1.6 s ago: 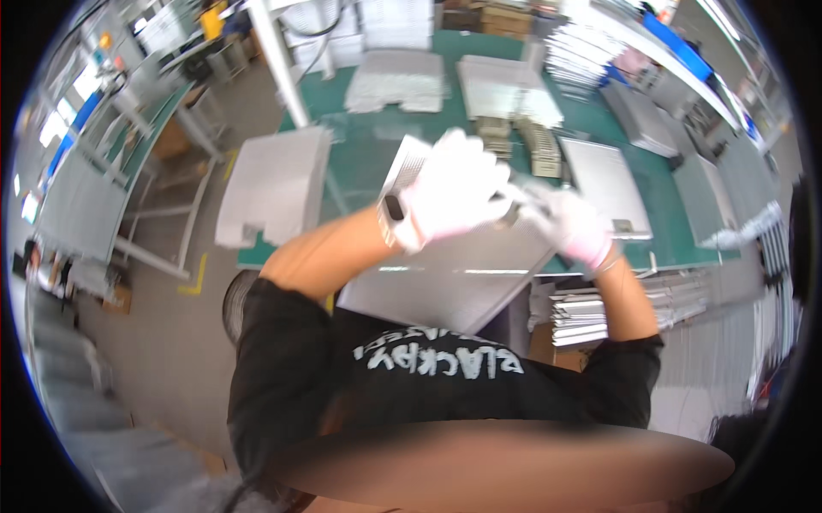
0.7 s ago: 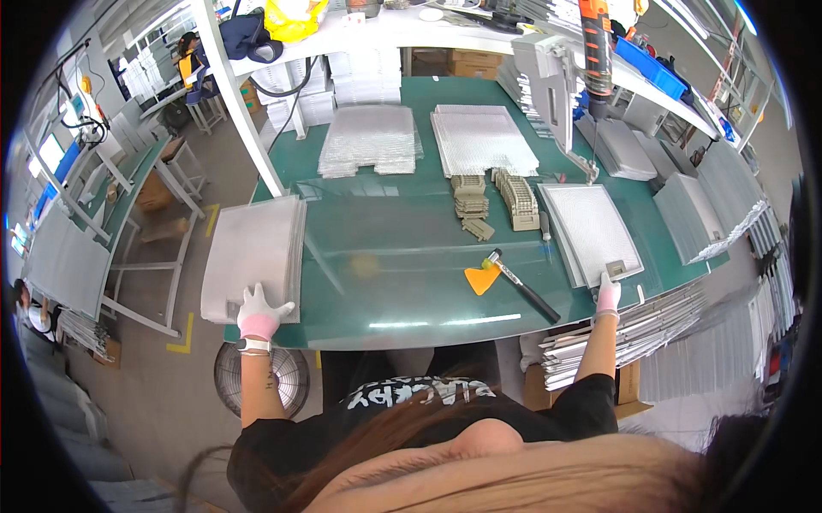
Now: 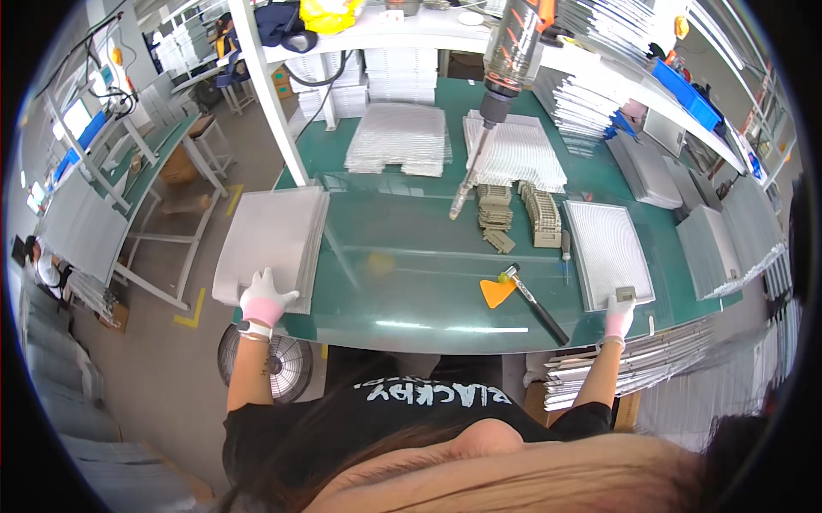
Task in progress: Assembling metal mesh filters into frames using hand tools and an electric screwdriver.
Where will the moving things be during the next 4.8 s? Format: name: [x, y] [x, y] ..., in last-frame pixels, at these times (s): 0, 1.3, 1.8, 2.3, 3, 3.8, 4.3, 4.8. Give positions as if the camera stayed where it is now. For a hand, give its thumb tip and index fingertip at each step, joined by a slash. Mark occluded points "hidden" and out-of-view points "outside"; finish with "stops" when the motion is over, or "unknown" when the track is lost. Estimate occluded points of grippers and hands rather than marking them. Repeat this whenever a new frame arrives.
fine notched mesh sheet: [271, 246] [381, 224] [445, 288] [407, 254] [394, 270] stops
fine notched mesh sheet: hidden [282, 241] [320, 238] [255, 252] [266, 255] stops
notched silver mesh sheet: [399, 136] [399, 136] [399, 136] [399, 136] [399, 136] [425, 121] [392, 240] [394, 259]
left hand: [293, 296]/[261, 268] [273, 243]/[253, 226] [298, 199]/[289, 185] [213, 225]/[209, 228] [396, 315]/[385, 281] [384, 293]/[375, 264] [356, 304]/[339, 293] [358, 311]/[340, 296]
right hand: [612, 295]/[633, 295] [430, 277]/[436, 246] [493, 326]/[501, 293] [448, 290]/[451, 255] [436, 192]/[442, 188] [470, 139]/[481, 121] [455, 292]/[457, 274] [448, 299]/[453, 279]

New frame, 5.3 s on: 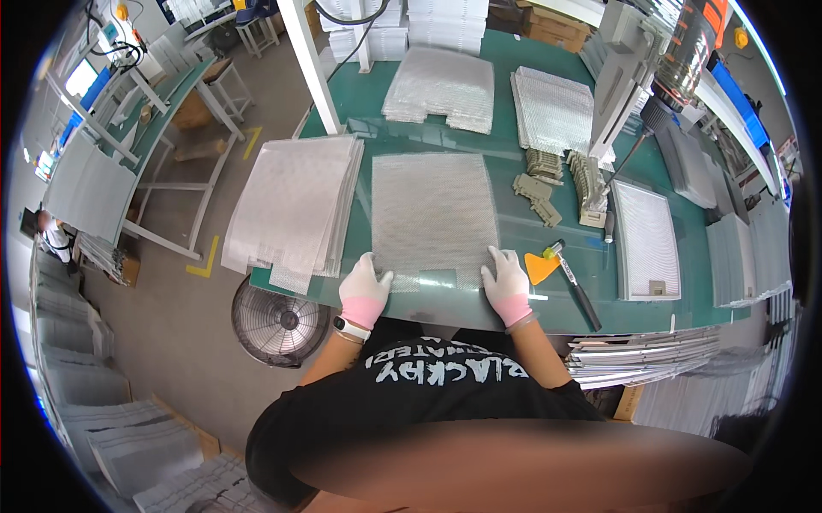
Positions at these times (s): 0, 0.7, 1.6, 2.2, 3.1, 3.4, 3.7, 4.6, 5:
coarse silver mesh sheet: [556, 112] [565, 112] [387, 178] [441, 219] [439, 223] [440, 224] [446, 254] stops
olive plastic latch: [546, 212] [546, 212] [546, 212] [546, 212] [546, 212] [542, 206] [542, 205] [449, 340] [442, 339]
left hand: [390, 273]/[369, 254] [389, 276]/[384, 248] [394, 247]/[395, 225] [407, 260]/[384, 222] [407, 261]/[386, 225] [404, 259]/[398, 221] [416, 305]/[414, 272] [417, 324]/[428, 325] [433, 332]/[439, 335]
right hand: [484, 270]/[492, 248] [541, 149]/[545, 134] [482, 276]/[499, 238] [495, 268]/[513, 235] [491, 265]/[501, 243] [535, 221]/[544, 212] [546, 217]/[548, 204] [454, 339]/[442, 333] [445, 337]/[441, 336]

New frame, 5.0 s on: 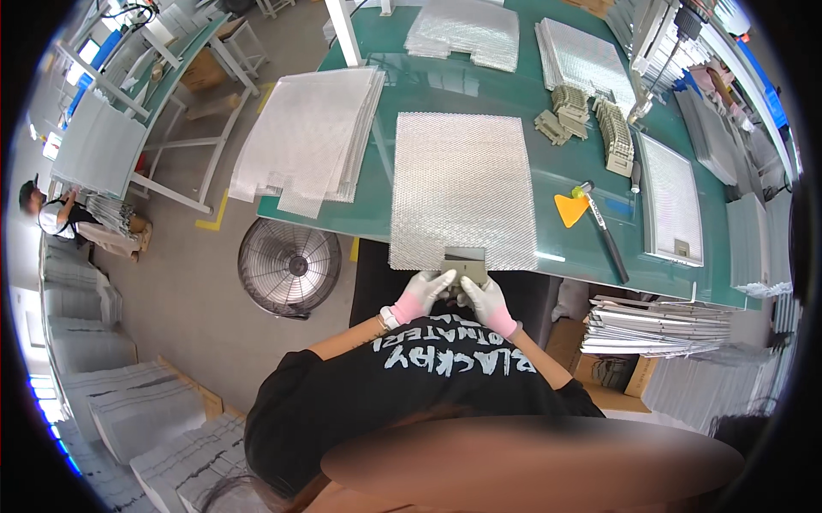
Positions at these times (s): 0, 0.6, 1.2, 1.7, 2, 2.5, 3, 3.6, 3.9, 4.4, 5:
coarse silver mesh sheet: [462, 190] [462, 190] [480, 218] [486, 216] [495, 203] [510, 193] [510, 193] [510, 193] [510, 193] [510, 193] [474, 201]
olive plastic latch: [464, 272] [460, 268] [502, 298] [499, 290] [491, 265] [479, 234] [479, 234] [479, 234] [479, 234] [479, 234] [438, 254]
aluminium frame strip: hidden hidden hidden hidden hidden hidden [660, 331] [590, 313] [441, 283] [458, 351] [446, 343]
left hand: [452, 272]/[458, 276] [450, 275]/[462, 274] [500, 279]/[518, 246] [499, 276]/[513, 246] [495, 210]/[516, 197] [228, 468]/outside [476, 335]/[471, 324] [510, 305]/[525, 291] [308, 221]/[351, 240] [387, 251]/[398, 275] [481, 280]/[494, 281]
right hand: [464, 278]/[459, 278] [489, 265]/[482, 270] [523, 284]/[505, 283] [507, 278]/[503, 270] [463, 288]/[458, 284] [567, 301]/[564, 298] [597, 317]/[598, 308] [457, 312]/[461, 308] [585, 296]/[564, 287] [660, 223]/[647, 222] [528, 244]/[521, 233]

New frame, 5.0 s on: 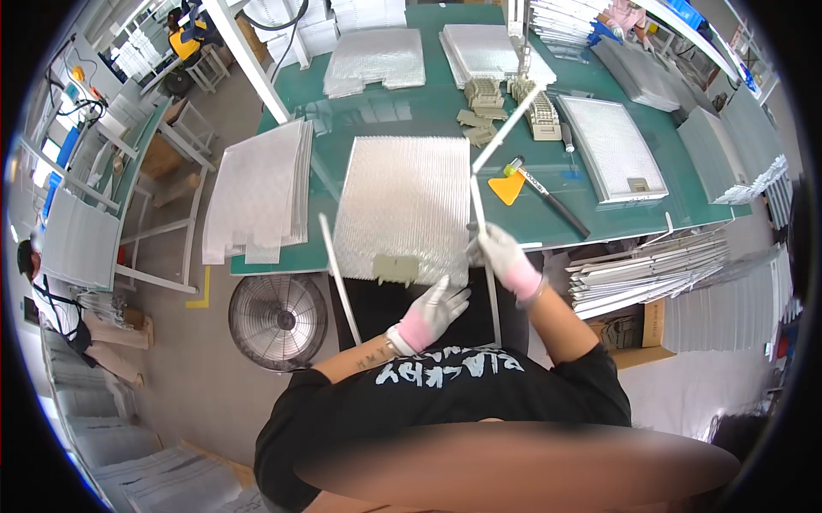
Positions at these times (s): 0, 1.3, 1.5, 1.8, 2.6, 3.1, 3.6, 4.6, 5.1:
coarse silver mesh sheet: [405, 208] [382, 161] [388, 160] [384, 165] [355, 141] outside [391, 99] [396, 167] [395, 175]
olive plastic latch: [396, 268] [389, 204] [398, 206] [396, 206] [390, 240] [398, 116] [406, 192] [406, 227] [392, 215]
aluminium frame strip: [430, 349] [427, 340] [432, 342] [431, 346] [422, 344] [391, 239] [407, 232] [406, 231] [389, 216]
left hand: [444, 280]/[459, 279] [442, 191]/[454, 186] [422, 230]/[435, 222] [315, 211]/[331, 200] [291, 267]/[293, 245] [307, 139]/[299, 143] [341, 208]/[334, 189] [336, 211]/[329, 196] [305, 191]/[302, 176]
right hand: [477, 233]/[470, 225] [443, 170]/[447, 172] [448, 183]/[455, 189] [455, 182]/[457, 191] [489, 203]/[479, 172] [486, 103]/[511, 128] [480, 173]/[475, 155] [478, 172]/[477, 159] [516, 131]/[510, 125]

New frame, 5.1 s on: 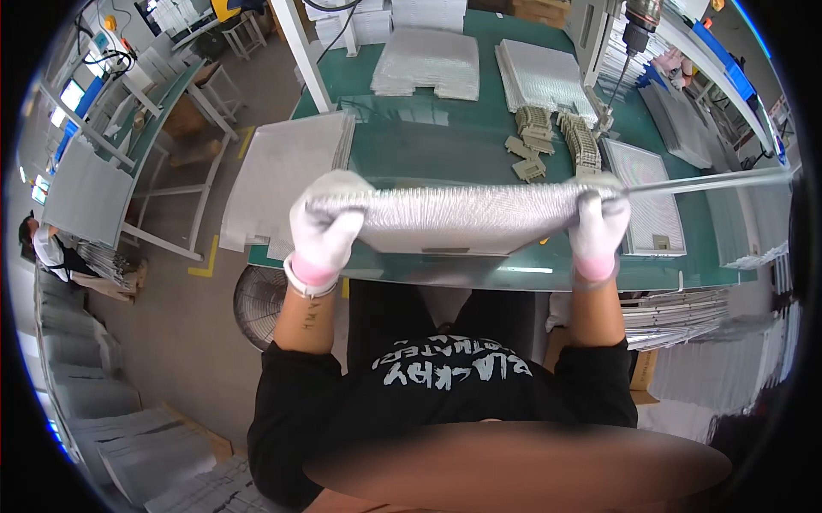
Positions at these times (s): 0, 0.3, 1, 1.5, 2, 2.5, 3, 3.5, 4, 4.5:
coarse silver mesh sheet: [462, 217] [447, 315] [443, 308] [447, 192] [437, 190] [437, 170] [440, 191] [441, 191] [446, 201] [442, 205]
olive plastic latch: [446, 250] [440, 248] [435, 246] [431, 229] [432, 233] [432, 233] [432, 240] [439, 240] [452, 247] [443, 254]
aluminium frame strip: [446, 254] [440, 242] [437, 236] [430, 234] [432, 237] [432, 239] [432, 245] [438, 246] [451, 253] [443, 258]
left hand: [363, 212]/[362, 194] [319, 339]/[377, 333] [447, 247]/[454, 259] [349, 192]/[344, 176] [357, 192]/[341, 167] [403, 238]/[344, 200] [352, 179]/[352, 155] [341, 170]/[336, 156] [362, 170]/[363, 156] [383, 156]/[317, 128]
right hand: [578, 190]/[573, 183] [562, 359]/[558, 334] [557, 338]/[557, 318] [551, 158]/[547, 147] [548, 155]/[543, 147] [539, 123]/[542, 135] [551, 145]/[547, 140] [549, 157]/[616, 111] [558, 181]/[537, 168] [503, 170]/[453, 134]

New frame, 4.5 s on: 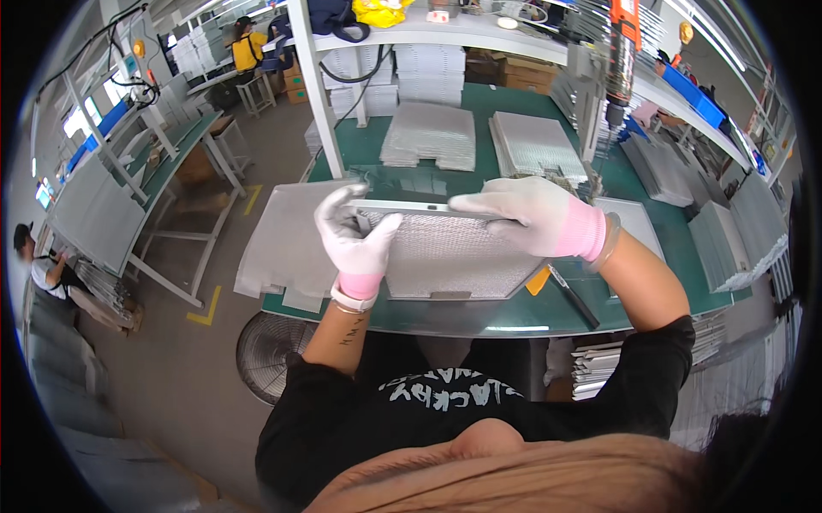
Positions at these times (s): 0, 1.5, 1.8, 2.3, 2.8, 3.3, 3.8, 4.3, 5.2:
coarse silver mesh sheet: [450, 255] [456, 256] [466, 257] [467, 255] [470, 262] [462, 251] [443, 246] [439, 228] [442, 228]
olive plastic latch: [451, 295] [456, 298] [459, 297] [457, 295] [458, 297] [457, 294] [416, 252] [384, 218] [382, 215]
aluminium frame strip: [451, 299] [456, 303] [459, 302] [458, 300] [458, 301] [457, 299] [361, 218] [374, 213] [371, 209]
black-handled mallet: [570, 294] [570, 294] [570, 294] [570, 294] [570, 294] [570, 294] [567, 290] [667, 253] [644, 238]
left hand: [401, 216]/[348, 190] [373, 206]/[362, 192] [380, 210]/[372, 196] [389, 215]/[380, 201] [397, 231]/[390, 218] [379, 231]/[364, 206] [531, 244]/[544, 245] [532, 243]/[515, 226] [544, 240]/[523, 231]
right hand: [498, 226]/[459, 198] [427, 213]/[422, 189] [444, 222]/[449, 197] [453, 232]/[449, 212] [454, 244]/[452, 224] [555, 208]/[559, 188] [568, 304]/[573, 295] [649, 284]/[666, 243] [645, 273]/[650, 237]

